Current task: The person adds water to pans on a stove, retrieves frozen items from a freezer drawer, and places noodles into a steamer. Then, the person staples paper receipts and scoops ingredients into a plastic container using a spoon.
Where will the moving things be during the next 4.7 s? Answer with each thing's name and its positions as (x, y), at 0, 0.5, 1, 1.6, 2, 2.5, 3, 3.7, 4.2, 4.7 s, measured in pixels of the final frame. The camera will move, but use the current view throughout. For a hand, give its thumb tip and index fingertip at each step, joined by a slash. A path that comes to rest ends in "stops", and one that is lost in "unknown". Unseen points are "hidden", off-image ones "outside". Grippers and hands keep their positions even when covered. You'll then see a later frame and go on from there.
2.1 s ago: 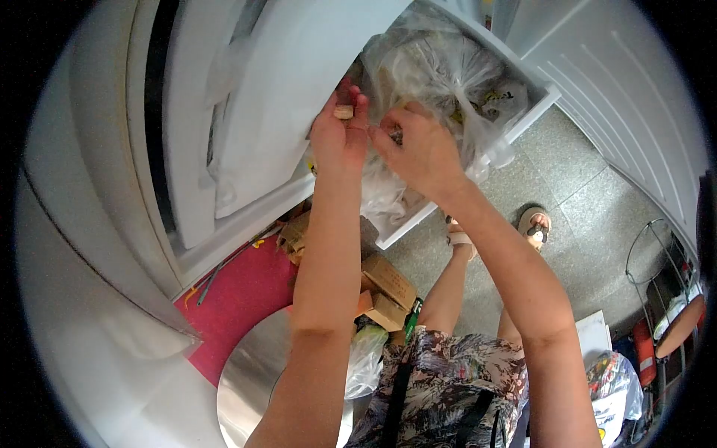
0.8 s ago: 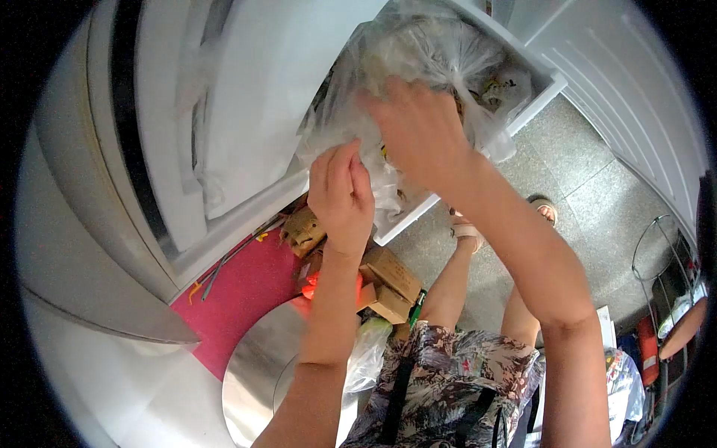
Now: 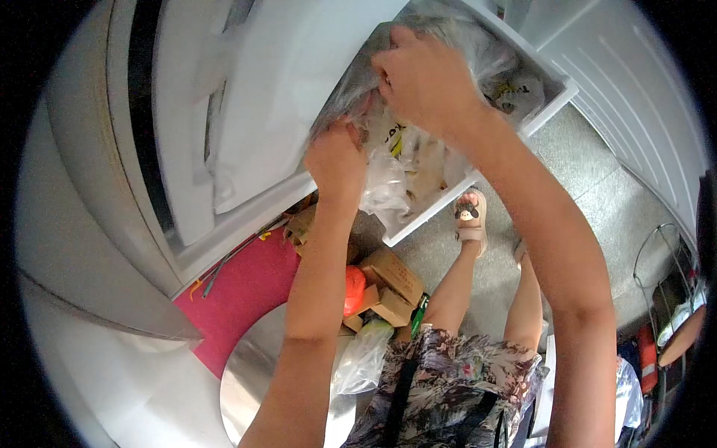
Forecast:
white freezer drawer: (476, 175) (476, 175) (476, 175) (471, 135) (494, 58) (494, 58) hidden hidden hidden hidden
clear plastic food bag: (398, 69) (412, 70) (415, 66) (427, 52) hidden hidden hidden hidden hidden hidden
frozen sausage pieces: hidden hidden hidden (345, 211) (404, 294) outside hidden hidden hidden hidden
left hand: (351, 128)/(347, 125) (364, 142)/(368, 127) (353, 138)/(349, 138) (363, 201)/(351, 183) (429, 292)/(419, 268) outside unknown
right hand: (387, 81)/(379, 67) (358, 77)/(364, 67) (366, 89)/(368, 81) (473, 146)/(477, 134) (510, 150)/(506, 110) unknown

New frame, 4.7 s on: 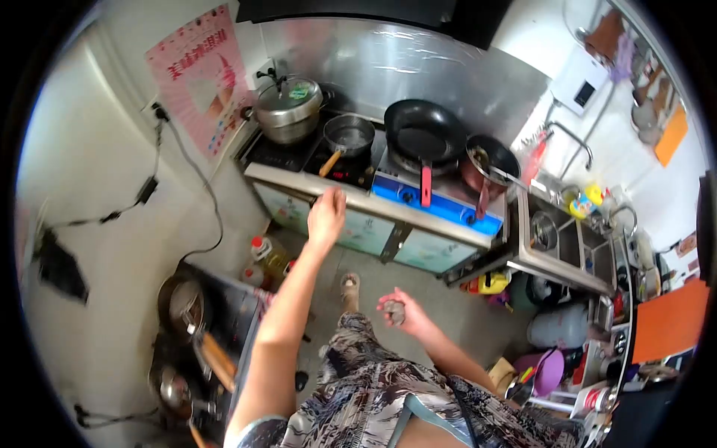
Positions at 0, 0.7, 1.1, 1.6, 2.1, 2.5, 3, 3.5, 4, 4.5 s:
gray frozen meatballs: (393, 312) (378, 159) hidden hidden hidden hidden hidden hidden hidden hidden
black ribbed bowl: hidden hidden hidden hidden hidden hidden outside outside (519, 447) (516, 388)
left hand: (342, 197)/(338, 192) (351, 133)/(350, 127) (342, 153)/(340, 149) (425, 229)/(423, 226) (512, 291)/(511, 289) (508, 319)/(506, 317) (499, 373)/(500, 374) (487, 378)/(488, 380) (503, 389)/(503, 387) (500, 370)/(499, 371)
right hand: (397, 290)/(383, 301) (373, 146)/(372, 154) (348, 121)/(350, 122) (477, 205)/(480, 203) (504, 325)/(503, 329) (482, 381)/(477, 381) outside outside (503, 445)/(500, 447) (498, 402)/(488, 405)

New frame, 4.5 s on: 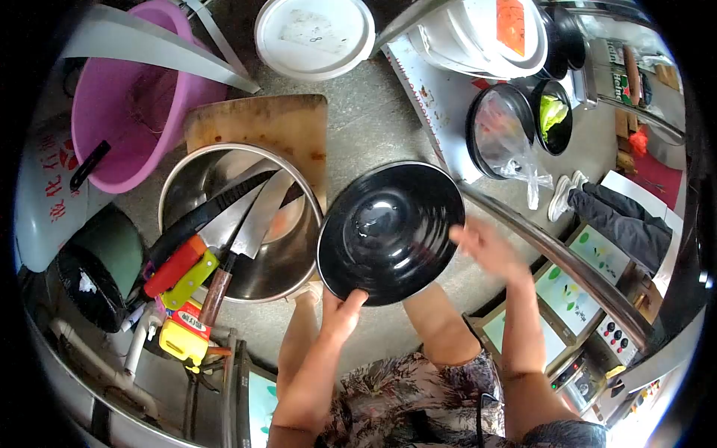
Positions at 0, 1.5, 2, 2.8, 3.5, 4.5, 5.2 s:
black ribbed bowl: (391, 233) (390, 245) (362, 271) (390, 182) (381, 175) (377, 173) (378, 167)
round white bucket lid: (315, 31) (384, 88) stops
handful of thick white noodles: hidden hidden hidden hidden (320, 10) (303, 7) hidden
left hand: (366, 294)/(355, 260) (370, 293)/(348, 243) (352, 309)/(345, 282) (381, 221)/(357, 197) (362, 199)/(345, 181) stops
right hand: (446, 231)/(451, 231) (397, 84)/(402, 71) (327, 71)/(325, 24) (320, 73)/(313, 61) (310, 11)/(305, 11) outside (306, 8)/(308, 4)

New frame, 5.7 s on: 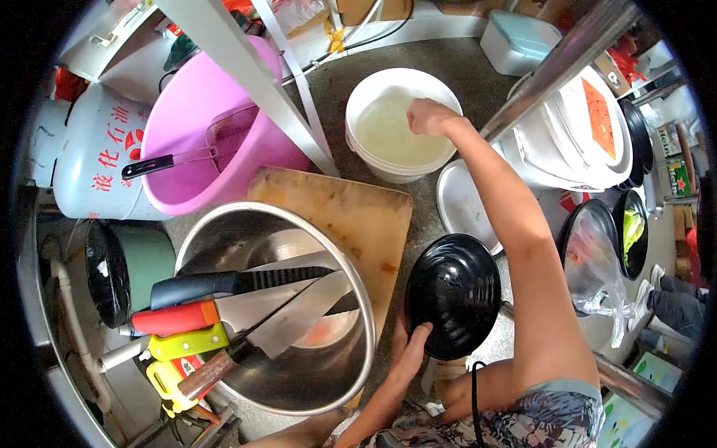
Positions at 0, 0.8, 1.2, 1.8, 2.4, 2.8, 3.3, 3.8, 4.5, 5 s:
black ribbed bowl: (453, 297) (454, 296) (453, 297) (443, 301) (458, 297) (462, 295) (502, 341) outside hidden hidden
left hand: (429, 324)/(409, 300) (427, 324)/(410, 296) (426, 324)/(410, 297) (425, 326)/(409, 298) (431, 325)/(413, 294) (439, 323)/(421, 294) (476, 391)/(460, 355) outside/(409, 443) unknown
right hand: (419, 129)/(417, 126) (404, 97)/(414, 99) (395, 107)/(396, 98) (379, 140)/(373, 136) (427, 100)/(423, 99) (386, 105)/(404, 111) (418, 133)/(406, 110) (505, 187)/(503, 162) outside/(462, 445) outside/(174, 433)

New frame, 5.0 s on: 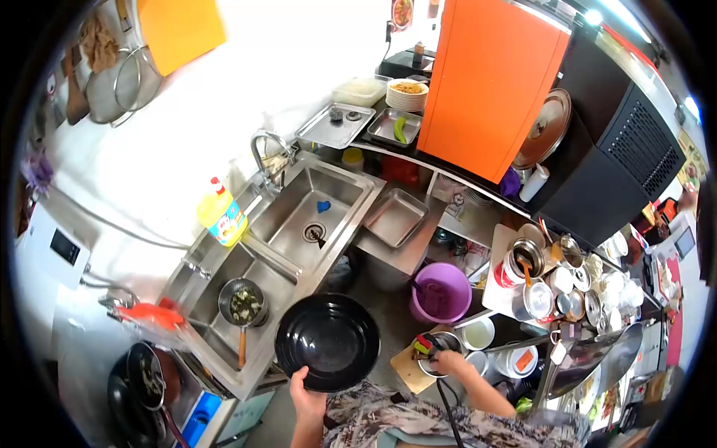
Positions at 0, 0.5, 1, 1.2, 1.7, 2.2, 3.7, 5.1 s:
black ribbed bowl: (327, 342) (293, 258) (330, 198) (328, 201) (329, 194) (338, 165) (342, 158) (345, 153)
left hand: (320, 372)/(310, 363) (265, 278)/(276, 273) (305, 209)/(313, 211) (305, 210)/(310, 214) (309, 200)/(312, 205) (319, 171)/(324, 174) (324, 167)/(329, 169) (328, 162)/(332, 162)
right hand: (428, 360)/(435, 355) (382, 265)/(386, 264) (359, 108)/(360, 110) (359, 101)/(358, 96) (356, 116)/(352, 101) (357, 101)/(356, 97) (357, 104)/(350, 91) (357, 74)/(362, 76)

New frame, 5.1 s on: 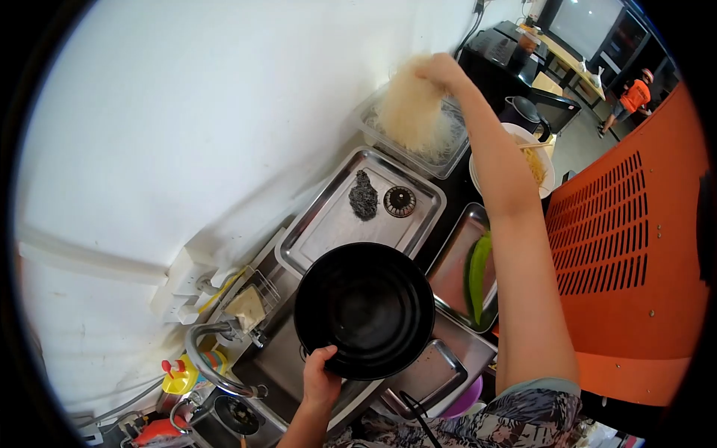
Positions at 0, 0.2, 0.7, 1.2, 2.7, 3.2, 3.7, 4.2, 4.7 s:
black ribbed bowl: (364, 311) (363, 310) (364, 311) (360, 314) hidden (377, 254) (386, 219) (383, 201) (383, 201)
bunch of thin rice vermicelli: (411, 106) (408, 115) (401, 119) (414, 108) hidden (422, 91) (414, 94) (410, 90) (411, 105)
right hand: (417, 74)/(427, 77) (406, 102)/(418, 90) (406, 129)/(414, 126) (419, 76)/(424, 69) unknown

